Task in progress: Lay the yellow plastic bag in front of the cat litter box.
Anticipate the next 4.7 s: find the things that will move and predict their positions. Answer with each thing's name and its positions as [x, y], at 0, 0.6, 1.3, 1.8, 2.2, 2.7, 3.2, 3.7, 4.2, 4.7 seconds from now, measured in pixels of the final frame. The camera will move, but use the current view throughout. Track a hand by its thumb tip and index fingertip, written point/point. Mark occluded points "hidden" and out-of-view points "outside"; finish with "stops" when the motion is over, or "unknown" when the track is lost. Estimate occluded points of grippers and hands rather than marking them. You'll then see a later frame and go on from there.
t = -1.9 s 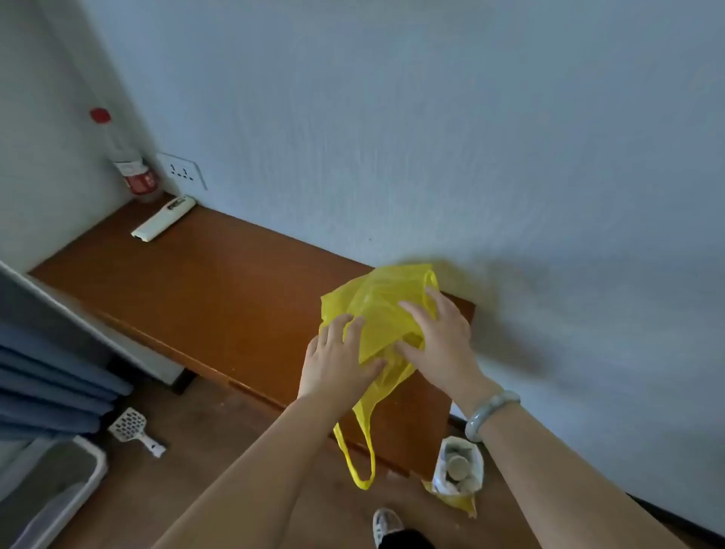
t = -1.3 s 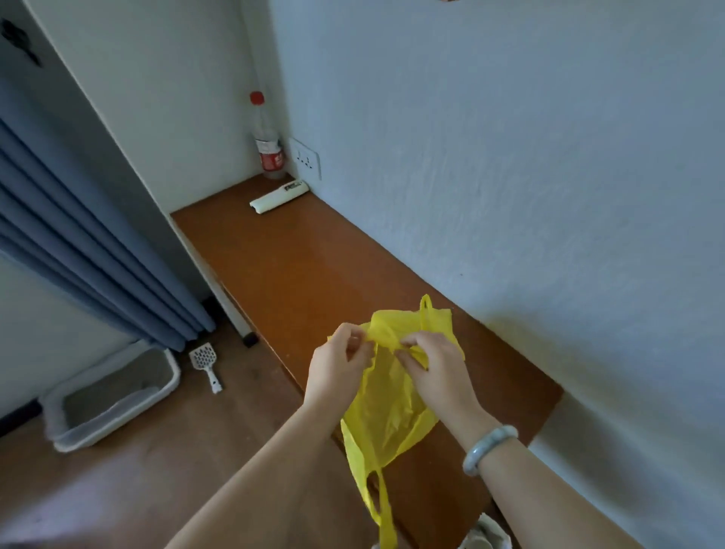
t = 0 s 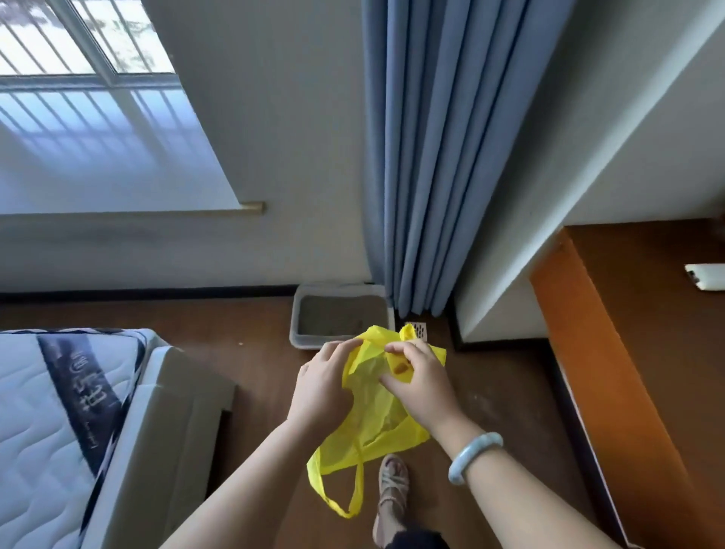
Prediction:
yellow plastic bag: [372, 405] [343, 373] [348, 378] [352, 382] [356, 378] [357, 372] [358, 377] [354, 374] stops
left hand: [339, 387]/[357, 336] [318, 361]/[333, 332] [334, 371]/[342, 351] [343, 372]/[349, 357] [340, 377]/[338, 381] [341, 364]/[340, 364] [346, 374]/[350, 368] [349, 375]/[347, 350] [347, 372]/[343, 359] [344, 372]/[342, 366]
right hand: [379, 373]/[382, 348] [349, 359]/[352, 342] [351, 369]/[355, 356] [356, 381]/[352, 369] [361, 378]/[356, 361] [361, 367]/[368, 354] [362, 370]/[361, 364] [362, 375]/[367, 363] [362, 381]/[365, 353] [358, 375]/[359, 356]

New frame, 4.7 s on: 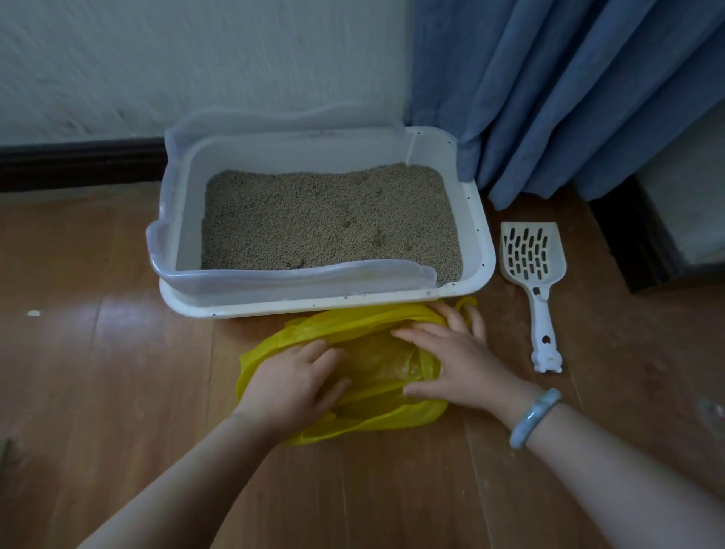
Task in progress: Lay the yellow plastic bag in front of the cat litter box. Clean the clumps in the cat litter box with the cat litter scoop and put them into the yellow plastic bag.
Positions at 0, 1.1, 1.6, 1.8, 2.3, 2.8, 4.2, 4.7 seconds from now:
white slotted litter scoop: [536, 280] [536, 280] [536, 280] [536, 280] [536, 280] [539, 276] [311, 200] [312, 202]
left hand: [350, 380]/[342, 358] [353, 400]/[329, 329] [397, 309]/[375, 265] [404, 279]/[382, 246] [430, 260]/[407, 264] [431, 259]/[405, 263] [236, 244]/[216, 198] [239, 219]/[195, 164]
right hand: [399, 389]/[387, 325] [381, 406]/[384, 321] [404, 324]/[411, 278] [435, 295]/[443, 256] [513, 299]/[532, 277] [535, 315]/[535, 285] [331, 238]/[337, 211] [343, 226]/[336, 204]

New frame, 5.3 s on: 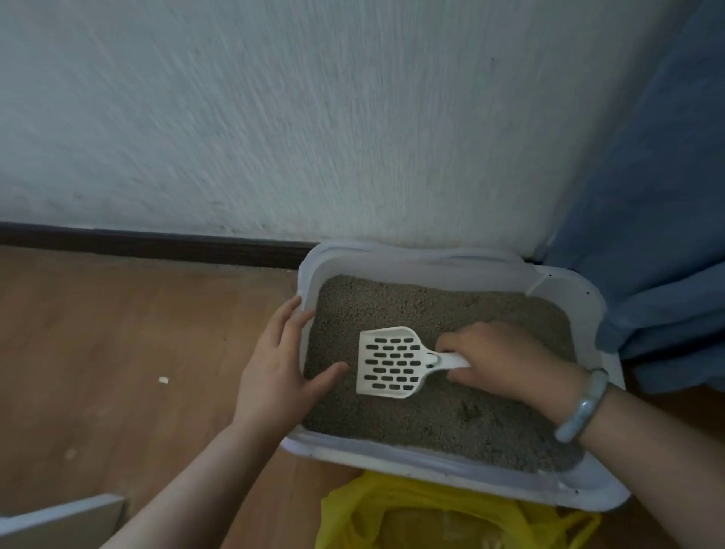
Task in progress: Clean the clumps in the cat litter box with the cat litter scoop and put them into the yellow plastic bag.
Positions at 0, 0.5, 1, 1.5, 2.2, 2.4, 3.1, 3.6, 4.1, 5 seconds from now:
white slotted litter scoop: [413, 362] [481, 359] [388, 390] [375, 383] [418, 349] [428, 346] [431, 365] [481, 458] outside outside
small gray litter clump: hidden hidden hidden hidden hidden hidden [431, 342] [473, 400] [462, 519] [459, 521]
left hand: [346, 364]/[314, 307] [347, 366]/[313, 314] [343, 363]/[314, 310] [338, 358]/[313, 307] [335, 356]/[313, 307] [336, 358]/[314, 307] [348, 374]/[326, 327] [354, 416]/[322, 349] stops
right hand: [443, 364]/[434, 349] [519, 354]/[516, 353] [412, 390]/[409, 380] [404, 399]/[395, 380] [447, 377]/[439, 357] [453, 381]/[444, 360] [459, 402]/[451, 377] [522, 519]/[510, 483] outside outside/[507, 540]

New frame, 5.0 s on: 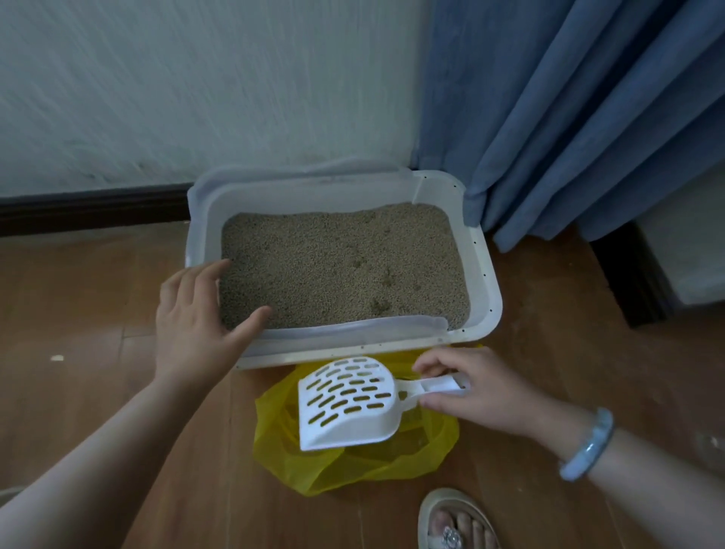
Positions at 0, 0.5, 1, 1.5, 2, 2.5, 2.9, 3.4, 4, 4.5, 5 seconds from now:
white slotted litter scoop: [379, 397] [366, 247] [390, 251] [421, 254] [377, 293] [280, 306] [291, 283] [332, 262] [405, 298] [388, 398] [378, 395]
small bunch of gray litter clumps: hidden hidden hidden hidden hidden hidden [258, 294] [310, 271] [369, 293] [357, 401] [353, 403]
left hand: [266, 307]/[224, 264] [266, 294]/[218, 263] [268, 301]/[224, 269] [290, 301]/[237, 259] [285, 302]/[235, 261] [268, 308]/[237, 261] [269, 308]/[236, 261] [275, 305]/[234, 262] [284, 308]/[236, 261] [276, 310]/[241, 272] [275, 310]/[238, 274]
right hand: [419, 401]/[413, 373] [386, 266]/[380, 261] [418, 256]/[396, 239] [451, 240]/[443, 237] [409, 282]/[403, 276] [310, 300]/[306, 290] [323, 295]/[317, 284] [360, 281]/[358, 266] [432, 344]/[420, 320] [437, 428]/[419, 398] [415, 407]/[398, 395]

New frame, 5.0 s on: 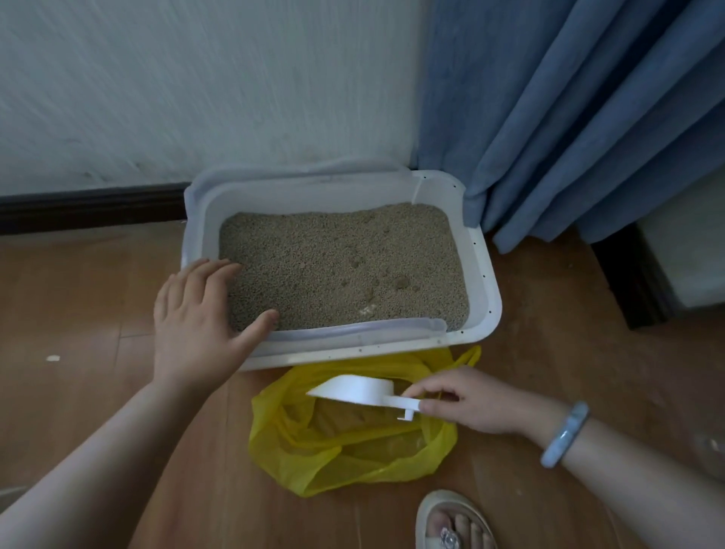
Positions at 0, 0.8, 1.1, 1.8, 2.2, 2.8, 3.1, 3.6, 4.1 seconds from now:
white slotted litter scoop: [376, 395] [367, 307] [379, 226] [441, 249] [397, 262] [334, 244] [331, 242] [359, 253] [354, 265]
large bunch of gray litter clumps: hidden hidden hidden hidden hidden hidden [307, 232] [338, 252] [341, 262]
left hand: [271, 309]/[234, 272] [267, 306]/[216, 261] [266, 306]/[219, 266] [269, 307]/[227, 270] stops
right hand: [414, 407]/[396, 395] [407, 342]/[393, 332] [403, 266]/[396, 254] [465, 226]/[463, 228] [412, 271]/[420, 265] [344, 257]/[350, 252] [348, 263]/[345, 252] [380, 278]/[374, 266] [378, 284]/[375, 272]

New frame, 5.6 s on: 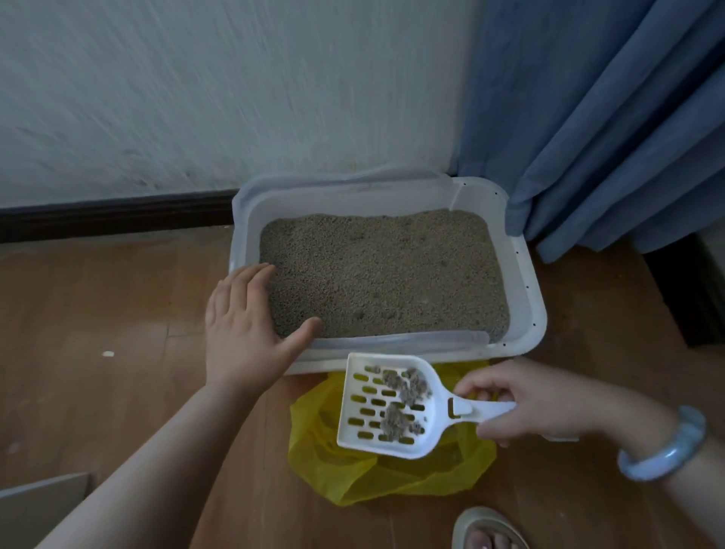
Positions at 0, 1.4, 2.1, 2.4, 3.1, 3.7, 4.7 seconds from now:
white slotted litter scoop: [421, 408] [419, 400] [420, 269] [483, 273] [399, 299] [329, 312] [370, 277]
large bunch of gray litter clumps: [400, 403] [404, 431] stops
right hand: [476, 432]/[449, 410] [469, 418]/[463, 391] [447, 270]/[437, 276] [496, 260]/[475, 260] [412, 282]/[415, 291] [343, 301]/[347, 306] [399, 293]/[394, 272]

